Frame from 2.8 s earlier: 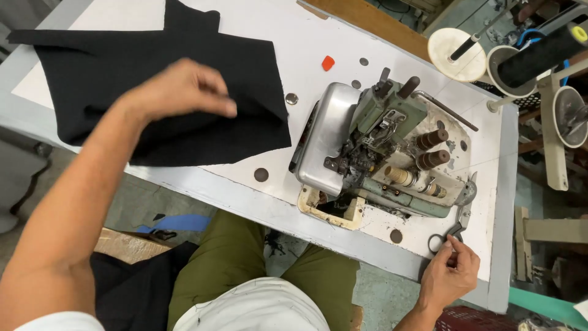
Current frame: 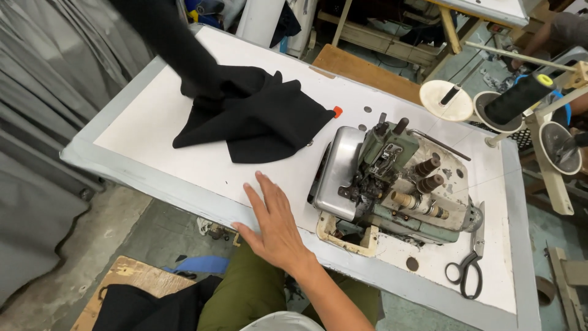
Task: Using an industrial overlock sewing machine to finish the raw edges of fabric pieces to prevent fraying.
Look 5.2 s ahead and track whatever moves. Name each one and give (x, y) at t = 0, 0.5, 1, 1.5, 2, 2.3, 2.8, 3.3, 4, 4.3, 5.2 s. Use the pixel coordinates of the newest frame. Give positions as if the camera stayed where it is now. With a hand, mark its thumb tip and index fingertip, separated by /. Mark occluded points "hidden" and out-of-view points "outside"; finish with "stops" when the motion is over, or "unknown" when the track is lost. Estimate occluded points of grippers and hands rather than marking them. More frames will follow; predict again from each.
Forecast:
black fabric piece (long panel): hidden hidden (320, 204) (321, 219) (298, 245) (299, 248) (301, 259) (307, 256) (307, 258) (307, 258) (294, 243)
right hand: (235, 222)/(244, 186) (193, 275)/(196, 182) (332, 311)/(307, 278) (341, 219)/(335, 194) (314, 275)/(307, 261) (305, 279)/(300, 273) (298, 282)/(321, 301) (307, 280)/(322, 299) (311, 279)/(322, 296) (310, 281)/(330, 301) (300, 296)/(317, 311)

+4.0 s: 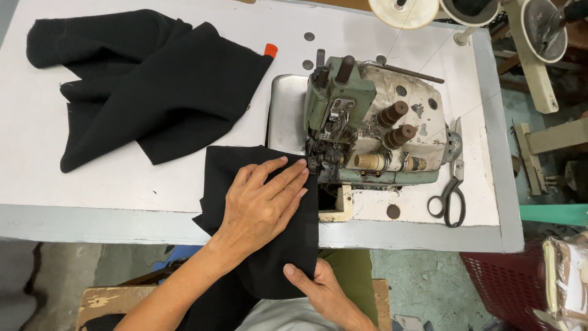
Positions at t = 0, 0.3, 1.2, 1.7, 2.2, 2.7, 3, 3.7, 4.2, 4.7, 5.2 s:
black fabric piece (long panel): (274, 253) (274, 253) (260, 230) (245, 235) (251, 236) (255, 240) (238, 243) (246, 241) (248, 234) (245, 227) (242, 232)
left hand: (303, 184)/(307, 170) (302, 183)/(306, 170) (212, 172)/(196, 163) (162, 163)/(164, 168) (180, 165)/(168, 165) (169, 212)/(159, 206) (127, 186)/(114, 178) (159, 176)/(153, 150) (303, 204)/(304, 190) (297, 204)/(299, 189) (297, 200)/(298, 184)
right hand: (287, 266)/(304, 278) (287, 269)/(314, 280) (282, 281)/(305, 289) (284, 286)/(280, 281) (286, 291)/(313, 295) (290, 294)/(308, 299) (291, 290)/(326, 284) (292, 282)/(284, 270) (294, 284)/(313, 298) (289, 290)/(316, 303) (291, 285)/(316, 297)

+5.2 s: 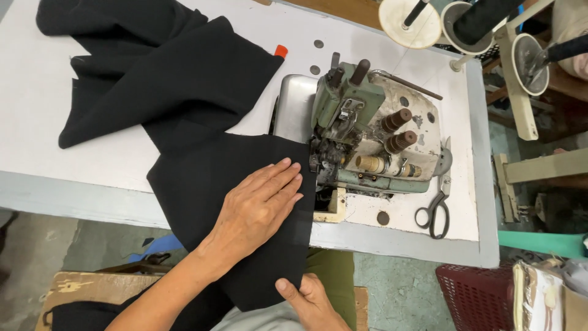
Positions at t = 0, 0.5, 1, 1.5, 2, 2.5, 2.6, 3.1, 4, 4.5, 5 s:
black fabric piece (long panel): (239, 221) (241, 214) (239, 208) (242, 205) (250, 206) (253, 204) (255, 203) (256, 201) (254, 197) (259, 196) (265, 200)
left hand: (298, 193)/(301, 177) (299, 179)/(302, 161) (294, 186)/(293, 173) (294, 174)/(295, 159) (296, 162)/(296, 145) (299, 149)/(296, 129) (300, 146)/(297, 126) (301, 134)/(296, 112) (297, 167)/(291, 149) (299, 150)/(292, 130) (301, 135)/(291, 114)
right hand: (279, 279)/(302, 294) (273, 279)/(294, 293) (266, 276)/(289, 289) (268, 277)/(290, 291) (267, 276)/(291, 289) (272, 270)/(292, 283) (274, 269)/(281, 280) (278, 267)/(266, 265) (271, 274)/(269, 275) (272, 271)/(279, 282) (283, 266)/(287, 278)

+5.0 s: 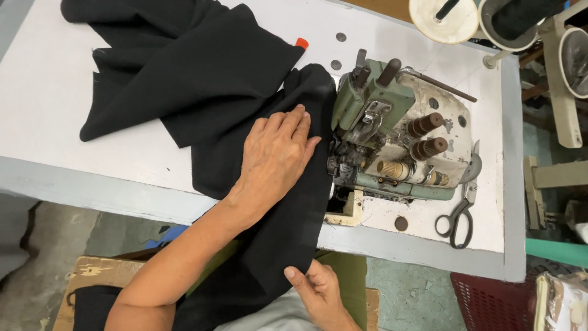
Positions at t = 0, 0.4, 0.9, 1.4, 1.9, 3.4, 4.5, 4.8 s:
black fabric piece (long panel): (276, 202) (277, 203) (280, 192) (282, 182) (278, 175) (276, 163) (274, 165) (264, 160)
left hand: (315, 137)/(306, 114) (314, 126)/(305, 104) (313, 102)/(301, 87) (313, 83)/(301, 84) (314, 66)/(303, 82) (310, 36)/(301, 49) (242, 123)/(252, 106) (300, 197)/(300, 182)
right hand: (291, 270)/(295, 282) (294, 269)/(290, 277) (292, 268)/(290, 265) (294, 265)/(295, 260) (293, 259)/(297, 265) (309, 232)/(306, 232) (289, 305)/(288, 306) (289, 300)/(290, 306)

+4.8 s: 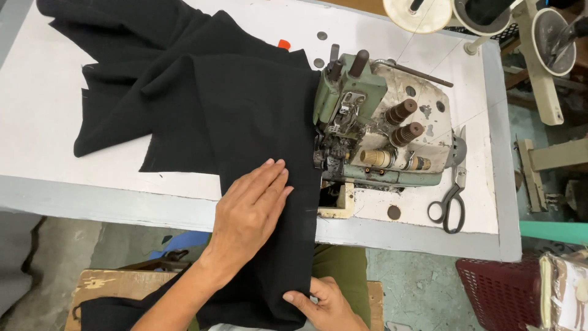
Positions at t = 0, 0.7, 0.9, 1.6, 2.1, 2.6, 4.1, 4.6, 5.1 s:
black fabric piece (long panel): (253, 156) (252, 150) (250, 147) (238, 143) (234, 134) (236, 125) (245, 129) stops
left hand: (288, 188)/(286, 173) (287, 182)/(287, 166) (287, 179)/(286, 162) (292, 162)/(286, 142) (296, 141)/(288, 121) (298, 115)/(289, 96) (304, 57)/(292, 65) (305, 67)/(304, 62) (292, 166)/(286, 149)
right hand: (288, 291)/(289, 297) (285, 290)/(281, 292) (284, 288)/(289, 298) (286, 279)/(310, 292) (289, 269)/(313, 283) (294, 257)/(313, 272) (296, 238)/(314, 255) (299, 226)/(316, 245) (298, 232)/(312, 252)

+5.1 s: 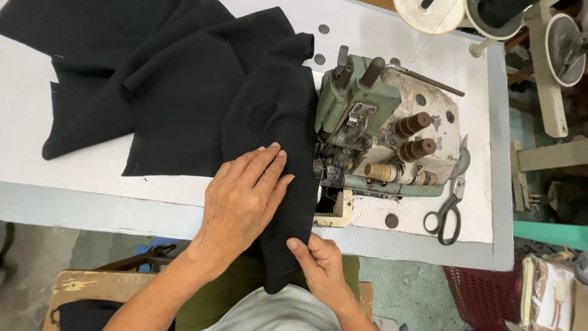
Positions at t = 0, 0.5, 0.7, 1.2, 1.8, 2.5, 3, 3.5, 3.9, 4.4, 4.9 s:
black fabric piece (long panel): (234, 129) (235, 126) (236, 120) (232, 112) (225, 108) (219, 103) (226, 108) (229, 106) (228, 103) (223, 97) (212, 93)
left hand: (289, 174)/(283, 155) (295, 157)/(284, 135) (295, 148)/(284, 126) (298, 126)/(287, 105) (299, 105)/(287, 84) (299, 119)/(293, 106) (293, 178)/(285, 154) (295, 177)/(287, 154) (293, 171)/(286, 146) (296, 147)/(289, 123) (295, 121)/(291, 97)
right hand: (293, 241)/(307, 262) (297, 244)/(316, 264) (296, 243)/(317, 262) (296, 235)/(288, 248) (301, 218)/(291, 233) (297, 199)/(284, 233) (331, 239)/(322, 220) (304, 233)/(311, 203) (302, 225)/(309, 197) (295, 206)/(310, 177) (286, 227)/(299, 193)

